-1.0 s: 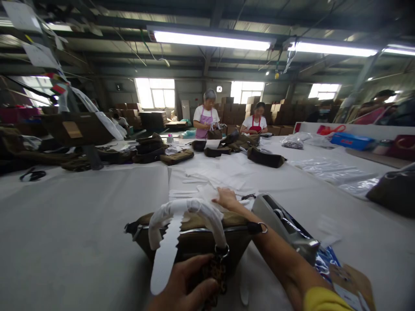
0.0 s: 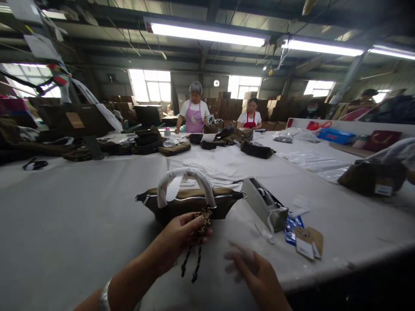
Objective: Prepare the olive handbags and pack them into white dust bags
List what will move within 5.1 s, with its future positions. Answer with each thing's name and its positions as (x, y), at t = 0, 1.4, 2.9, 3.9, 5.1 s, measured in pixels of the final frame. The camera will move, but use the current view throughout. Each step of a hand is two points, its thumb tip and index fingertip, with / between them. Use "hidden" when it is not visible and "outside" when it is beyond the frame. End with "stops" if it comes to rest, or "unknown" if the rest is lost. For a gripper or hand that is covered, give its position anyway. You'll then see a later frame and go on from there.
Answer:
white wrapping paper sheet: (224, 255) (206, 260) (205, 228) (197, 253) (195, 254)
left hand: (206, 217)/(208, 221) (209, 231)/(209, 231) (207, 235)/(202, 209) (208, 231)/(206, 229) (208, 229)/(207, 226)
right hand: (232, 254)/(228, 245) (211, 227)/(207, 230) (205, 222)/(205, 238) (259, 207)/(257, 206) (288, 225)/(289, 225)

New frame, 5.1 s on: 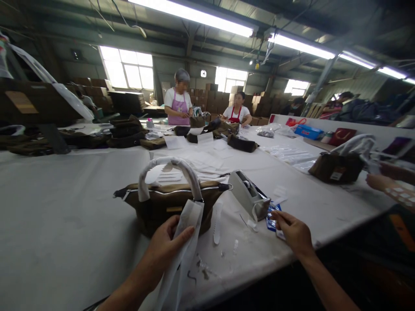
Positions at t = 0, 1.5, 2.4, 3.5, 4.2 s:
left hand: (196, 225)/(194, 221) (195, 224)/(195, 218) (198, 221)/(193, 222) (179, 251)/(177, 239) (181, 250)/(180, 240)
right hand: (271, 213)/(271, 213) (204, 213)/(200, 210) (188, 264)/(185, 270) (261, 186)/(258, 193) (268, 208)/(268, 210)

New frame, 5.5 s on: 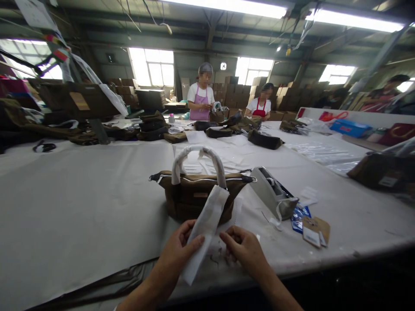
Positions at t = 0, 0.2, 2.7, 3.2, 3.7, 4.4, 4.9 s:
olive handbag with wrapped handles: (200, 195) (200, 195) hidden (205, 197) (226, 200) (229, 193) (230, 201)
white wrapping paper sheet: (206, 232) (207, 234) (262, 194) stops
right hand: (220, 232)/(226, 245) (235, 235)/(232, 234) (254, 194)/(259, 182) (281, 210)/(279, 200) (315, 214)/(314, 216) (363, 217)/(361, 220) (302, 207)/(299, 208)

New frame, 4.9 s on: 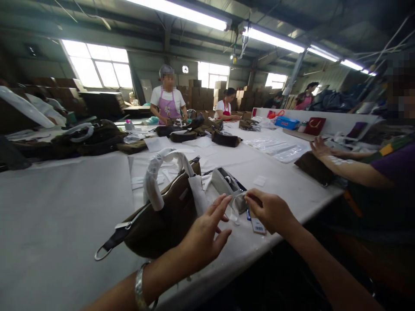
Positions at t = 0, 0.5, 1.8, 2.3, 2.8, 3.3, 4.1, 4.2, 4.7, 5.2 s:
olive handbag with wrapped handles: (162, 220) (162, 220) (167, 216) (165, 216) (155, 217) (155, 216) (150, 222) stops
brown cardboard hang tag: (257, 220) (233, 223) hidden hidden (181, 220) (177, 212) (173, 213) stops
left hand: (227, 229)/(232, 196) (143, 224)/(152, 219) (146, 239)/(148, 227) (156, 231)/(162, 221) (162, 215)/(170, 212) (160, 214)/(165, 212) (157, 215)/(160, 218) stops
right hand: (246, 201)/(245, 202) (222, 193)/(224, 195) (174, 219)/(168, 216) (172, 212)/(168, 210) (175, 207)/(173, 206) (170, 210)/(176, 201) (165, 211)/(171, 205) (168, 208)/(174, 200) (164, 211)/(170, 206) (166, 212)/(171, 207)

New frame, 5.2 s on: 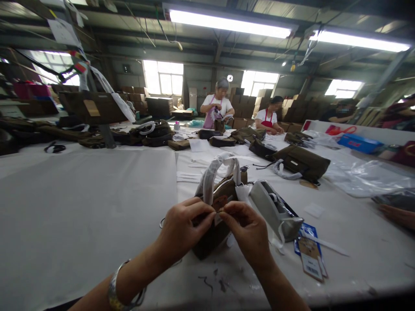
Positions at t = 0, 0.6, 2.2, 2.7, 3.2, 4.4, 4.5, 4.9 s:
olive handbag with wrapped handles: (214, 219) (214, 220) (216, 221) (214, 220) (324, 151) hidden hidden hidden
white wrapping paper sheet: (243, 194) (243, 194) (243, 194) (300, 140) (371, 74) hidden hidden hidden
second olive handbag: (179, 144) (179, 144) (179, 144) (179, 144) (179, 144) (179, 143) (178, 140) (172, 160)
right hand: (221, 214)/(225, 210) (220, 214)/(224, 211) (234, 213)/(238, 201) (226, 166)/(218, 163) (354, 85)/(340, 101) (178, 145)/(180, 144) (180, 137)/(181, 137) (182, 159)/(178, 160)

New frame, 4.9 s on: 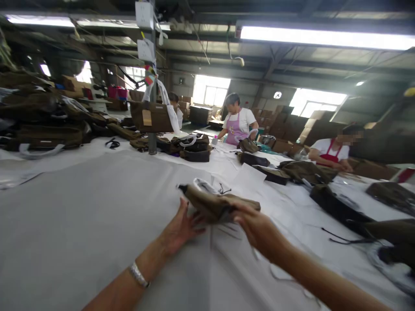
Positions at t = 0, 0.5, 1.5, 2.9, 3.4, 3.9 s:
second olive handbag: (215, 205) outside hidden hidden hidden hidden
left hand: (188, 200)/(198, 205) (215, 300)/(218, 256) unknown
right hand: (234, 216)/(226, 212) outside/(351, 286) outside unknown

